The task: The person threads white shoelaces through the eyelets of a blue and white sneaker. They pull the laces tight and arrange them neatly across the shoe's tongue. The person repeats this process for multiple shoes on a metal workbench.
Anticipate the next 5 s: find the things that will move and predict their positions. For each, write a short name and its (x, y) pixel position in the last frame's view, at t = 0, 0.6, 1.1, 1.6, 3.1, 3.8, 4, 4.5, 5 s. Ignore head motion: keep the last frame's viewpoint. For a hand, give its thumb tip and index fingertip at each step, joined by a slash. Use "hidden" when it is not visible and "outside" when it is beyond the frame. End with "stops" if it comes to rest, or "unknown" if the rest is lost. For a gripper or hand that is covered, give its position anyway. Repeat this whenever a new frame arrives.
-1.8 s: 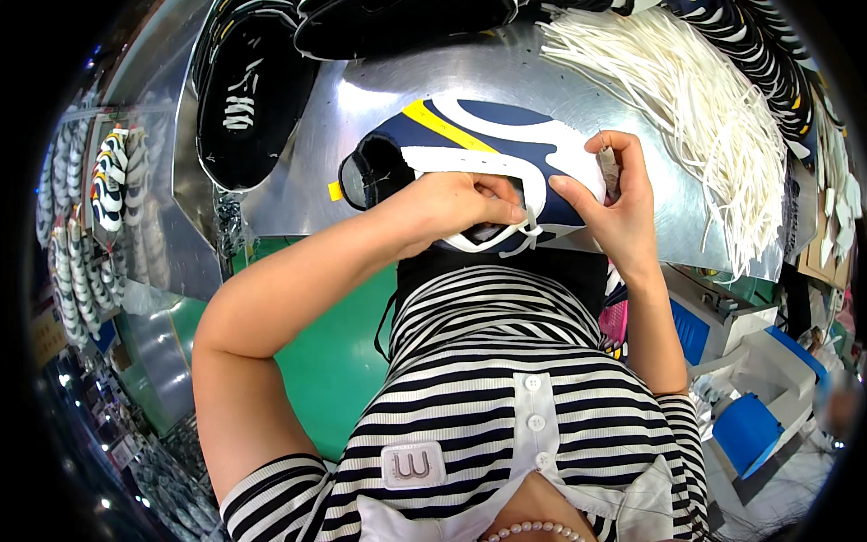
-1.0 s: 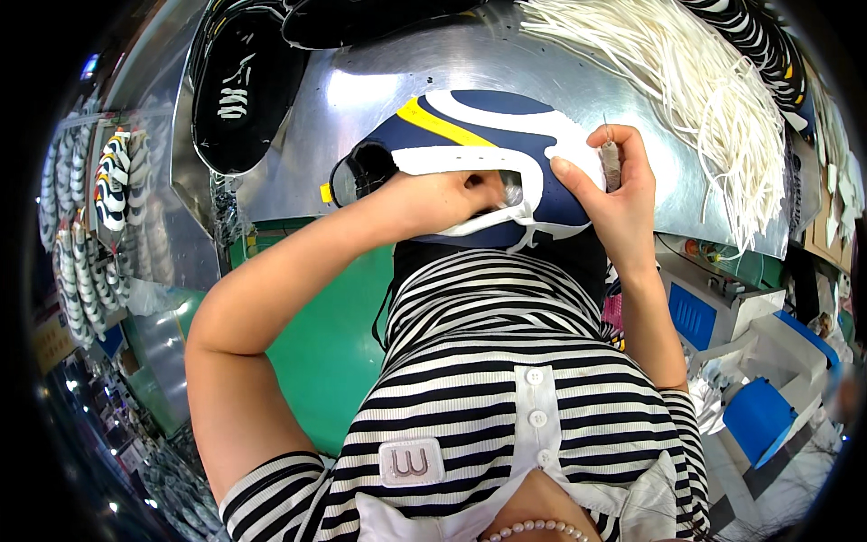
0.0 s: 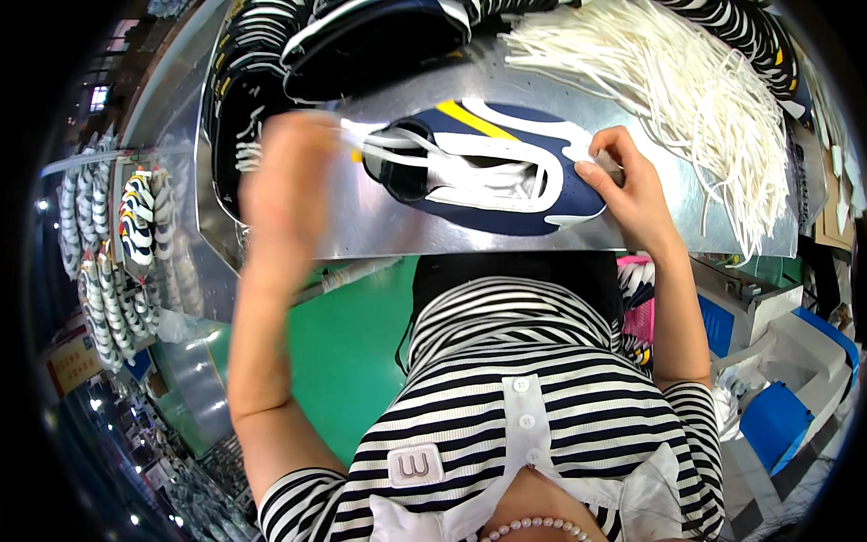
navy and white sneaker upper: (485, 169) (509, 168) (509, 168) (494, 177) (503, 177) (496, 191) (491, 193) (497, 186) (491, 181)
white shoelace: (413, 152) (515, 167) (570, 178) (532, 167) (533, 198) (520, 196) (540, 189) (530, 193) (521, 189)
lacing hook tool: (611, 167) (575, 172) (675, 207) (578, 161) hidden hidden (593, 170) (544, 239) (530, 235)
left hand: (308, 144)/(310, 133) (504, 110)/(500, 98) (536, 132)/(532, 119) (504, 138)/(506, 176) (525, 184)/(515, 160) (498, 255)/(488, 244) (505, 231)/(485, 215) (510, 229)/(494, 206) (507, 234)/(501, 217)
right hand: (583, 165)/(599, 154) (542, 181)/(550, 157) (625, 202)/(628, 166) (541, 157)/(545, 130) (541, 145)/(544, 133) (551, 127)/(555, 119) (586, 162)/(584, 138) (535, 240)/(543, 230) (526, 229)/(533, 223)

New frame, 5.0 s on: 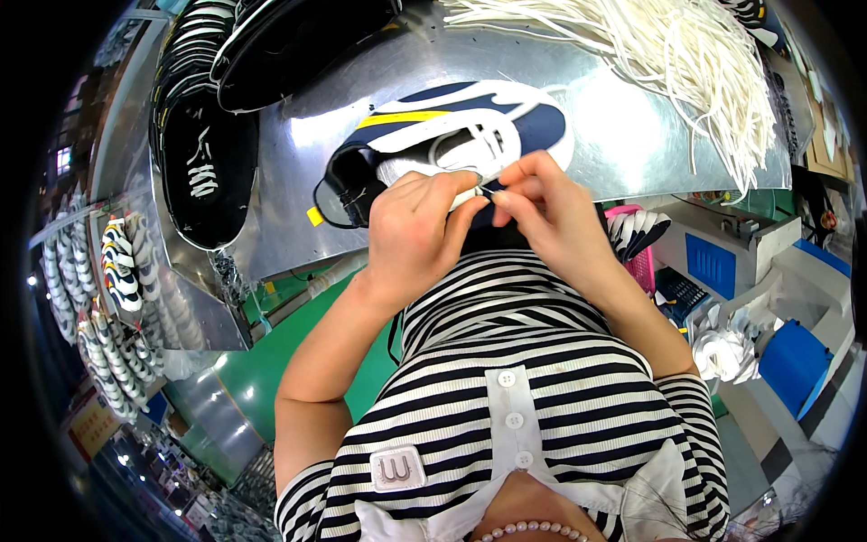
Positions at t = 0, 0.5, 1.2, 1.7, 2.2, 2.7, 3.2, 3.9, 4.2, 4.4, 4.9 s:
navy and white sneaker upper: (450, 146) (443, 147) (447, 174) (441, 186) (448, 177) (455, 174) (462, 151) (450, 118) (456, 130) stops
white shoelace: (485, 149) (474, 135) (503, 199) (483, 197) (480, 197) (504, 182) (507, 162) (510, 153) (506, 135) (502, 131) (501, 120)
lacing hook tool: (504, 198) (514, 180) (532, 145) (491, 142) (508, 174) (569, 158) (555, 201) (536, 254) (561, 131) (556, 116) (548, 194)
left hand: (477, 200)/(467, 183) (471, 204)/(465, 191) (474, 236)/(470, 221) (461, 177)/(416, 147) (457, 183)/(423, 152) (446, 170)/(415, 141) (483, 193)/(469, 172) (479, 164)/(473, 141) (479, 172)/(472, 149) (483, 174)/(473, 151) (486, 170)/(465, 155)
right hand: (498, 193)/(506, 184) (476, 176)/(489, 166) (503, 163)/(494, 133) (456, 158)/(457, 145) (493, 178)/(499, 155) (546, 179)/(549, 151) (541, 244)/(538, 225) (508, 261)/(512, 253) (522, 128)/(525, 113) (518, 111)/(526, 92) (530, 189)/(539, 181)

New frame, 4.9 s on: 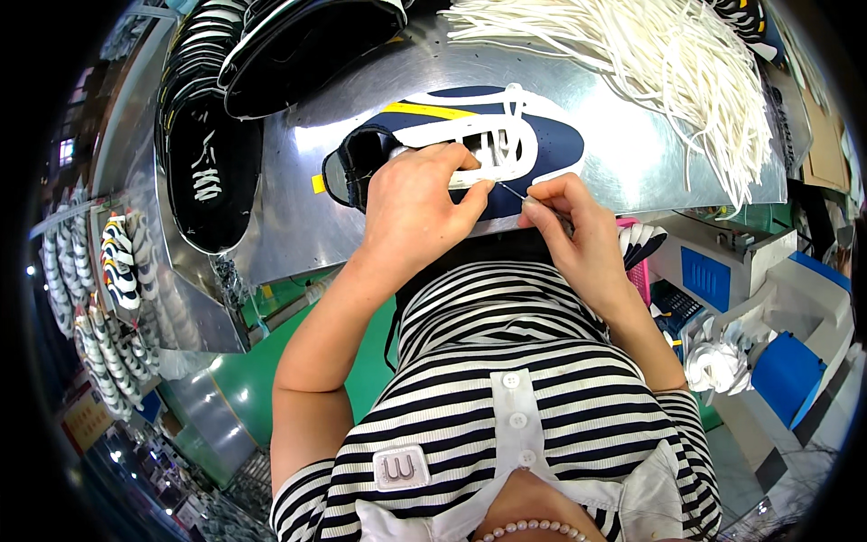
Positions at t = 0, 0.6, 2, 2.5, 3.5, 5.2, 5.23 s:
navy and white sneaker upper: (458, 146) (458, 152) (447, 176) (429, 180) (425, 173) (411, 161) (416, 166)
white shoelace: (501, 138) (488, 152) (491, 181) (491, 185) (483, 171) (446, 166) (449, 169)
lacing hook tool: (545, 211) hidden (557, 122) (516, 137) (550, 157) (476, 218) (472, 232)
left hand: (485, 187)/(466, 171) (489, 206)/(478, 193) (475, 210)/(449, 153) (469, 167)/(432, 136) (457, 163)/(413, 131) (421, 194)/(412, 172) (421, 195)/(414, 172)
right hand: (528, 206)/(536, 199) (494, 184)/(507, 181) (518, 132)/(520, 112) (485, 147)/(487, 130) (522, 161)/(524, 145) (447, 234)/(452, 232) (445, 247)/(450, 245)

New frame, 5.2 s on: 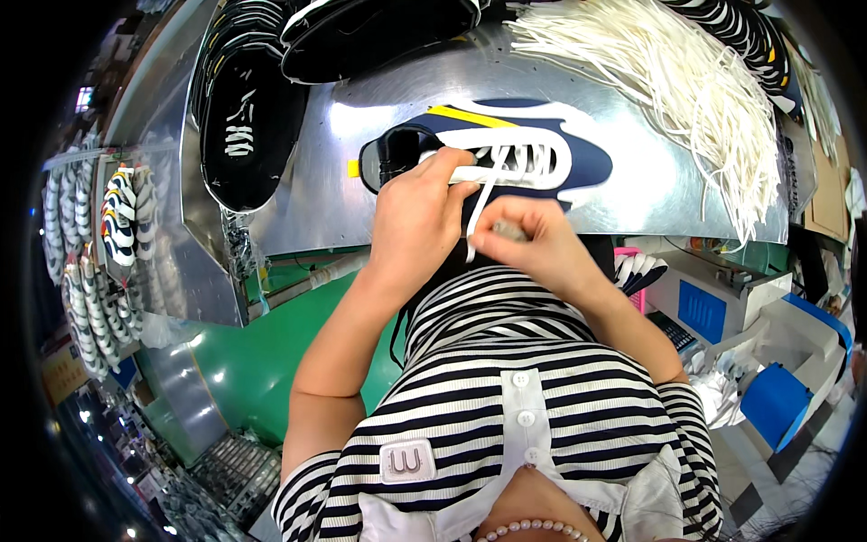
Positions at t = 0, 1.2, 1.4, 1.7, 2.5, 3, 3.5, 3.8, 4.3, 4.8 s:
navy and white sneaker upper: (481, 154) (484, 148) (487, 155) (496, 182) (337, 205) (241, 175) (254, 143) stops
white shoelace: (501, 165) (519, 150) (526, 162) (532, 188) (407, 198) (232, 182) (253, 154) stops
lacing hook tool: (509, 230) (521, 198) (543, 209) (577, 143) (567, 109) (568, 73) (563, 67) (581, 94) (605, 132) (621, 163)
navy and white sneaker upper: (379, 35) (379, 35) (379, 35) (379, 35) (379, 35) (379, 35) (376, 33) (332, 69) (331, 93) (582, 124)
white shoelace: hidden hidden hidden hidden hidden hidden (500, 43) (793, 201) (654, 320) (595, 206)
left hand: (466, 188)/(462, 164) (500, 201)/(498, 181) (497, 209)/(498, 185) (498, 233)/(486, 215) (334, 240)/(319, 190) (270, 111)/(261, 111) (303, 79)/(285, 72) (346, 117)/(336, 103) (319, 161)/(288, 118) (528, 174)/(544, 126)
right hand: (482, 241)/(486, 241) (513, 196)/(518, 197) (542, 204)/(546, 202) (567, 142)/(571, 125) (542, 105)/(544, 91) (557, 70)/(565, 64) (544, 65)/(547, 57) unknown

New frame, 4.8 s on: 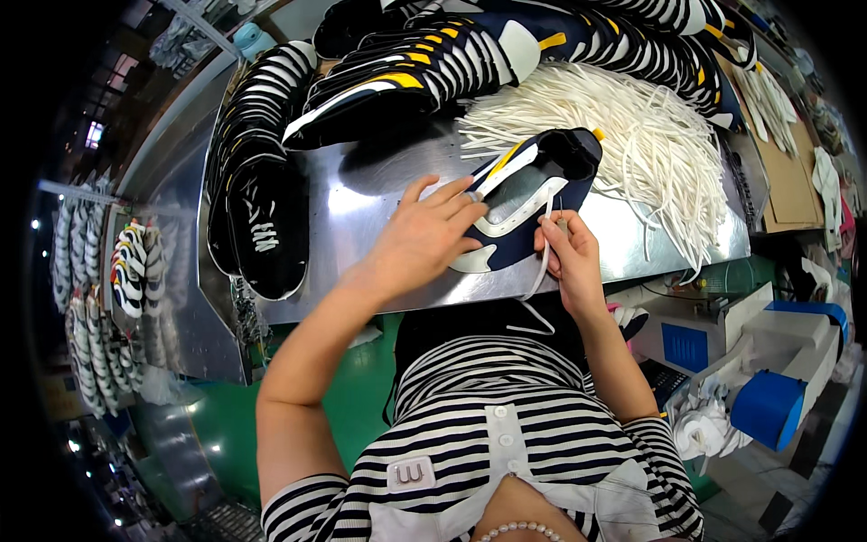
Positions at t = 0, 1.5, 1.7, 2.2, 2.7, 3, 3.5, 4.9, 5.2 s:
lacing hook tool: (561, 228) (509, 223) (506, 225) (513, 239) (508, 252) (504, 246) (560, 241) (544, 262) (512, 211)
navy and white sneaker upper: (522, 201) (430, 249) (426, 242) (442, 225) (437, 234) (434, 235) (422, 233) (438, 233) (435, 237)
white shoelace: (542, 268) (496, 251) (493, 254) (495, 251) (487, 265) (476, 267) (470, 268) (506, 269) (498, 248)
left hand: (479, 248)/(488, 207) (446, 243)/(441, 250) (448, 199)/(468, 225) (466, 222)/(479, 225) (468, 235)/(469, 235) (469, 240)/(471, 233) (447, 239)/(454, 236) (457, 263)/(447, 246) (461, 253)/(451, 236)
right hand: (548, 221)/(544, 219) (491, 223)/(489, 225) (487, 219)/(485, 222) (488, 240)/(489, 242) (492, 252)/(494, 240) (499, 248)/(498, 239) (527, 237)/(534, 209) (514, 273)/(515, 264) (479, 216)/(481, 213)

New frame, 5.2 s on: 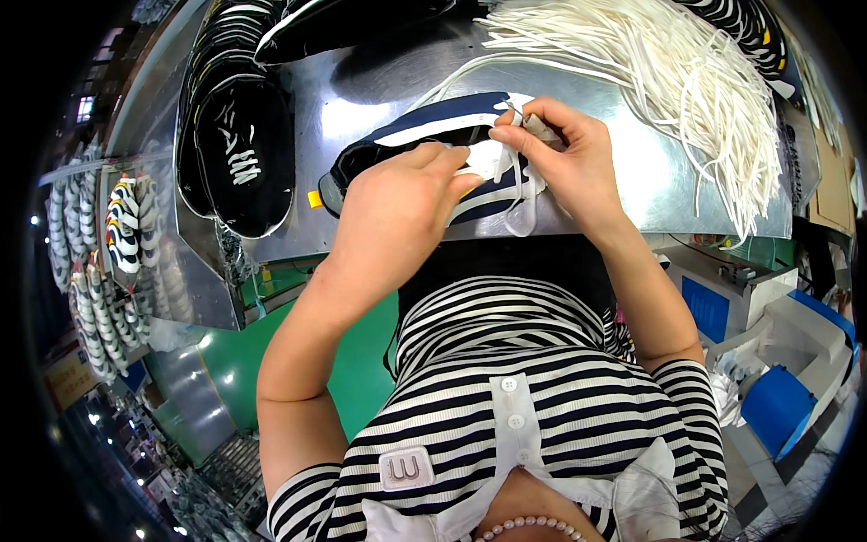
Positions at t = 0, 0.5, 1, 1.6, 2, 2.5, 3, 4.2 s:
lacing hook tool: (542, 130) (550, 176) (551, 172) (553, 167) (557, 150) (557, 199) (556, 197) (663, 197)
navy and white sneaker upper: (440, 160) (459, 154) (477, 164) (466, 168) (461, 168) (469, 170) (473, 168) (449, 157)
white shoelace: (523, 176) (532, 144) (519, 159) (532, 205) (529, 195) (528, 183) (529, 154) (550, 198)
left hand: (474, 181)/(462, 158) (500, 155)/(477, 164) (506, 193)/(511, 168) (503, 192)/(502, 170) (507, 187)/(495, 173) (514, 167)/(473, 186) (507, 163)/(466, 188) (484, 203)/(502, 182)
right hand: (499, 134)/(502, 131) (532, 166)/(538, 163) (518, 178)/(531, 174) (522, 170)/(519, 164) (524, 155)/(519, 153) (543, 197)/(550, 187) (539, 188)/(546, 192) (623, 185)/(634, 165)

